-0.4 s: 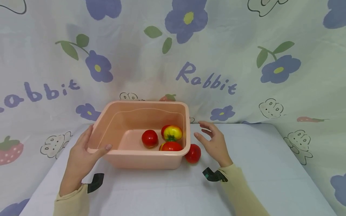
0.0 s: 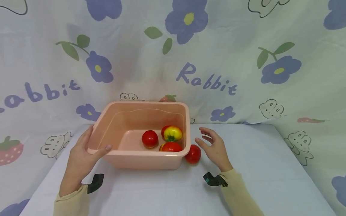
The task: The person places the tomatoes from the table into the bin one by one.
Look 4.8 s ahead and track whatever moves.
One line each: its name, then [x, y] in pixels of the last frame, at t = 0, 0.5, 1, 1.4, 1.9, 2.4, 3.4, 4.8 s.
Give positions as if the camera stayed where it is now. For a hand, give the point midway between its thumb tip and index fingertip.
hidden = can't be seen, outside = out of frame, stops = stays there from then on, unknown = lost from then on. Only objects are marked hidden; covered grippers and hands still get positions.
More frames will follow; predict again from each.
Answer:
red tomato with yellow top: [193, 154] [193, 154] [193, 154] [194, 156] [194, 155] [194, 153] [201, 139] [195, 128]
right hand: [192, 134] [191, 140] [189, 146] [187, 153] [186, 157] [186, 154] [194, 139] [188, 128]

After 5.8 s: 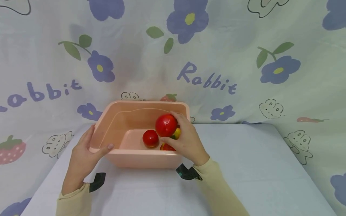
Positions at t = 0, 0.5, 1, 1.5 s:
red tomato with yellow top: [166, 125] [158, 125] [152, 147] [152, 147]
right hand: [159, 126] [150, 125] stops

